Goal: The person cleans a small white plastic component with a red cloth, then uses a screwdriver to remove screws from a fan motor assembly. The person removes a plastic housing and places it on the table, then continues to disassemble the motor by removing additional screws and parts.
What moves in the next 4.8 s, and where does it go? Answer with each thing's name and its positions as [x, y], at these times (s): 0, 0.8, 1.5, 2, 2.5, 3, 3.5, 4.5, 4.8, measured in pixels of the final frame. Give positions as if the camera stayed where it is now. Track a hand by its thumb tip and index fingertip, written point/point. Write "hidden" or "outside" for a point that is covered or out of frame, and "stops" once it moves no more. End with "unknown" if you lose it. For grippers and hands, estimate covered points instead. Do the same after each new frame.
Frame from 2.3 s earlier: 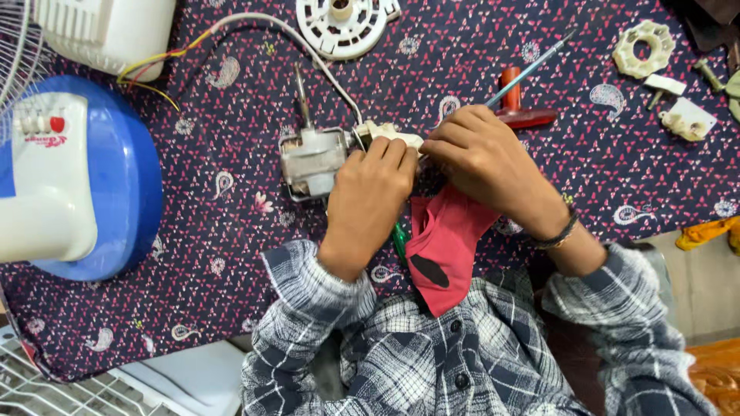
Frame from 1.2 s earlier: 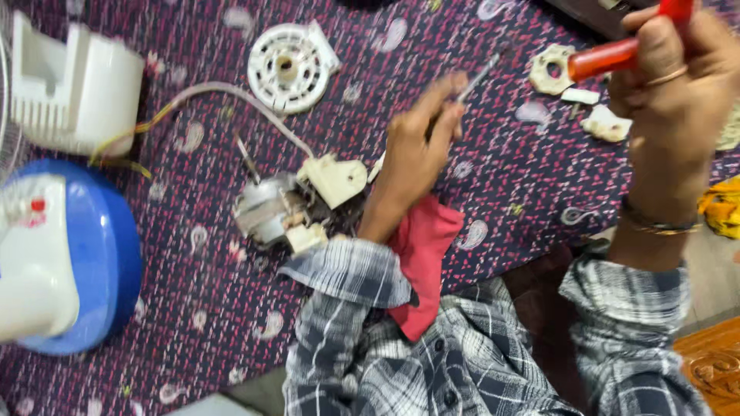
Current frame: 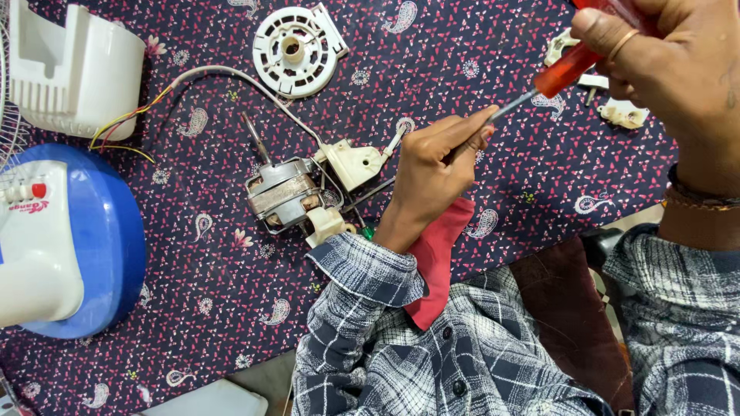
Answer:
red T-handle screwdriver: [515, 104] [511, 126] [516, 198] [510, 244] [544, 218] [467, 209] [466, 225] stops
white plastic gearbox housing with gear: [327, 225] [327, 225] [327, 225] [327, 225] [311, 226] [228, 166] [227, 188] [234, 196] [234, 196]
left hand: [482, 134]/[495, 104] [492, 141]/[508, 133] [529, 194]/[550, 192] [397, 233]/[380, 222] [328, 235]/[314, 224] [244, 148]/[214, 104] [252, 179]/[234, 140] [261, 190]/[255, 169] [261, 188]/[255, 166]
right hand: [591, 16]/[584, 33] [593, 70]/[579, 56] [592, 218]/[559, 199] [582, 273]/[556, 254] [653, 268]/[625, 258] [564, 239]/[534, 234] [575, 238]/[542, 240] [586, 231]/[548, 238] [584, 231]/[551, 240]

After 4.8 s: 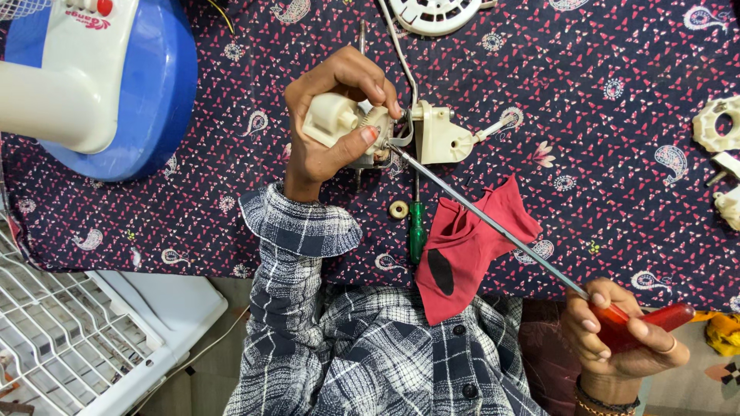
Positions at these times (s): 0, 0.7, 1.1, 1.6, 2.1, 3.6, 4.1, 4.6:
red T-handle screwdriver: [526, 250] [535, 252] [568, 240] [572, 202] [564, 210] [542, 166] [530, 193] [508, 227]
white plastic gearbox housing with gear: [343, 121] [348, 130] [370, 91] [352, 77] [354, 59] [339, 32] [342, 31] [341, 63]
metal fan motor with white bracket and cable: [368, 148] [368, 148] [380, 140] [364, 143] [358, 137] [378, 131] [340, 130] hidden
small metal screw: [390, 146] [390, 150] hidden hidden hidden hidden [388, 65] [350, 115]
left hand: [370, 125]/[377, 96] [376, 134]/[383, 110] [398, 91]/[389, 88] [408, 101]/[390, 17] [395, 73]/[388, 57] [357, 22]/outside outside/[370, 6] [282, 48]/[383, 34]
right hand: [647, 324]/[604, 313] [667, 313]/[613, 304] [685, 324]/[642, 297] [705, 273]/[651, 259] [679, 266]/[633, 253] [644, 247]/[608, 222] [615, 282]/[588, 257] [619, 301]/[583, 284]

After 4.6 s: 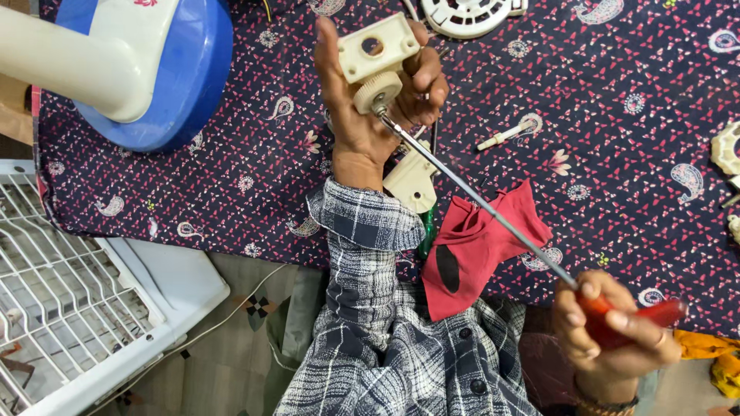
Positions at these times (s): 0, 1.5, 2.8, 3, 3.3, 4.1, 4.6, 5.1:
red T-handle screwdriver: [520, 237] [518, 231] [512, 242] [512, 250] [513, 241] [520, 241] [519, 251] [508, 242]
white plastic gearbox housing with gear: [377, 60] [393, 44] [390, 40] [392, 40] [411, 40] [389, 45] [404, 58] [414, 40]
small metal screw: [380, 111] [403, 87] [402, 84] [405, 91] [416, 92] [401, 97] [412, 115] [425, 96]
left hand: [324, 41]/[419, 36] outside/[400, 23] [363, 7]/[403, 17] [362, 8]/[414, 9] [393, 12]/[440, 16] [364, 19]/[409, 22] [391, 55]/[438, 36] [418, 25]/[437, 60]
right hand: [628, 317]/[592, 299] [566, 370]/[543, 296] [558, 366]/[544, 314] [586, 370]/[559, 315] [598, 347]/[572, 316] [593, 358]/[571, 312] [612, 342]/[585, 318] [557, 357]/[535, 305]

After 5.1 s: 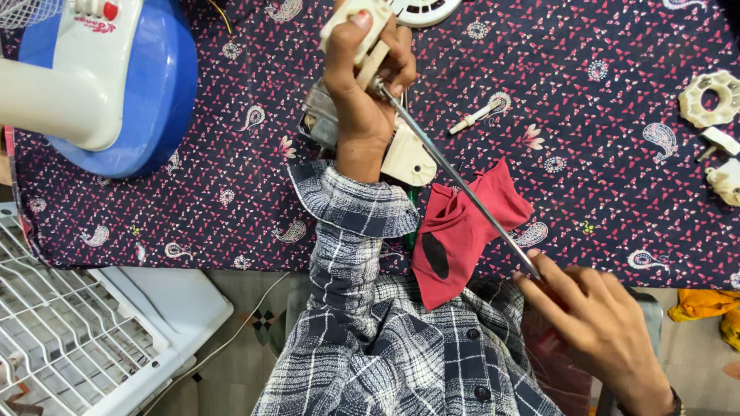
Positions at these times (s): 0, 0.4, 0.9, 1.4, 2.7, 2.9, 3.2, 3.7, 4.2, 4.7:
red T-handle screwdriver: [491, 222] [480, 227] [477, 233] [472, 223] [465, 219] [464, 217] [464, 218] [464, 218] [465, 214] [492, 219]
white plastic gearbox housing with gear: [361, 32] [349, 45] [346, 49] [348, 50] [351, 30] [353, 33] [351, 37] [350, 39] [355, 40] [348, 36]
left hand: [360, 17]/[388, 49] [322, 38]/[373, 18] [312, 39]/[367, 50] [309, 38]/[367, 51] [315, 9]/[365, 30] [316, 12]/[369, 34] [311, 12]/[368, 37] [310, 17]/[368, 45] [323, 18]/[373, 48] outside/[365, 28]
right hand: [552, 330]/[523, 281] [562, 330]/[545, 302] [564, 327]/[554, 311] [560, 317]/[548, 296] [528, 319]/[530, 305] [531, 317]/[536, 303] [533, 316]/[540, 301] [533, 318]/[538, 302] [537, 316]/[544, 300] [537, 320]/[522, 304]

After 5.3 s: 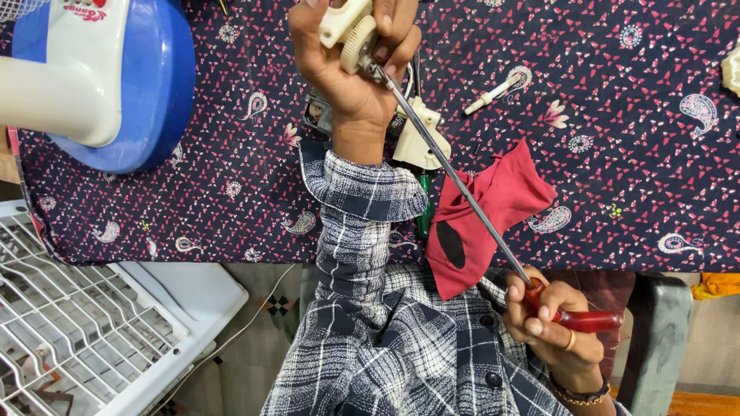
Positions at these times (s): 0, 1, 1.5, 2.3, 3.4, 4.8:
red T-handle screwdriver: [476, 208] [478, 201] [478, 199] [535, 201] [597, 88] [597, 88]
white plastic gearbox housing with gear: [349, 27] [350, 25] [348, 24] [376, 30] [369, 40] [378, 42]
small metal screw: [377, 69] [378, 67] [378, 64] [381, 80] hidden [401, 96]
left hand: [309, 1]/[366, 19] outside/[376, 17] outside/[374, 23] outside/[393, 43] [346, 22]/outside [364, 32]/[391, 6]
right hand: [539, 329]/[547, 316] [550, 325]/[562, 310] [548, 322]/[560, 305] [638, 303]/[639, 285] [510, 171]/[527, 137] [405, 107]/[408, 94]

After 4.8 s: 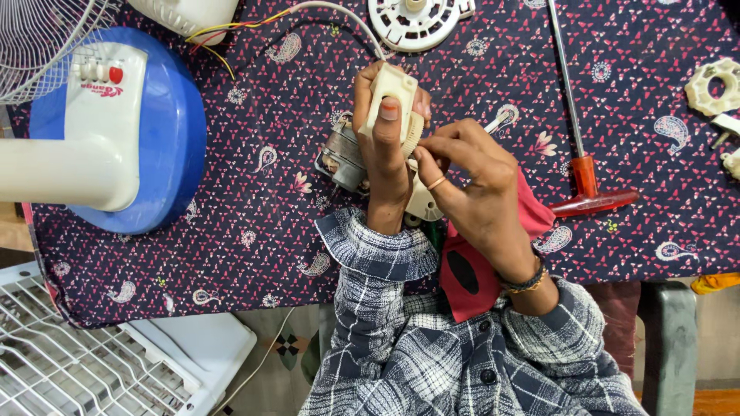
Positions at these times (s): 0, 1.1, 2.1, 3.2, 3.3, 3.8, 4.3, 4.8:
white plastic gearbox housing with gear: [393, 106] [387, 114] [363, 153] [379, 174] [382, 174] [393, 150] [383, 153] [344, 152]
metal fan motor with white bracket and cable: [348, 156] [343, 160] [340, 152] [409, 152] [412, 152] [378, 149] [342, 147] [376, 143]
small metal screw: [415, 148] [409, 155] [560, 131] outside outside hidden hidden hidden
left hand: [385, 102]/[400, 74] [376, 105]/[395, 79] [334, 165]/[382, 114] [341, 193]/[391, 136] [345, 194]/[394, 136] [363, 167]/[403, 118] [376, 163]/[381, 112] [300, 140]/[349, 113]
right hand: [419, 157]/[422, 146] [416, 165]/[418, 150] [566, 126]/[571, 120] outside outside [642, 180]/[650, 169] [386, 209]/[410, 156] [374, 193]/[380, 171]

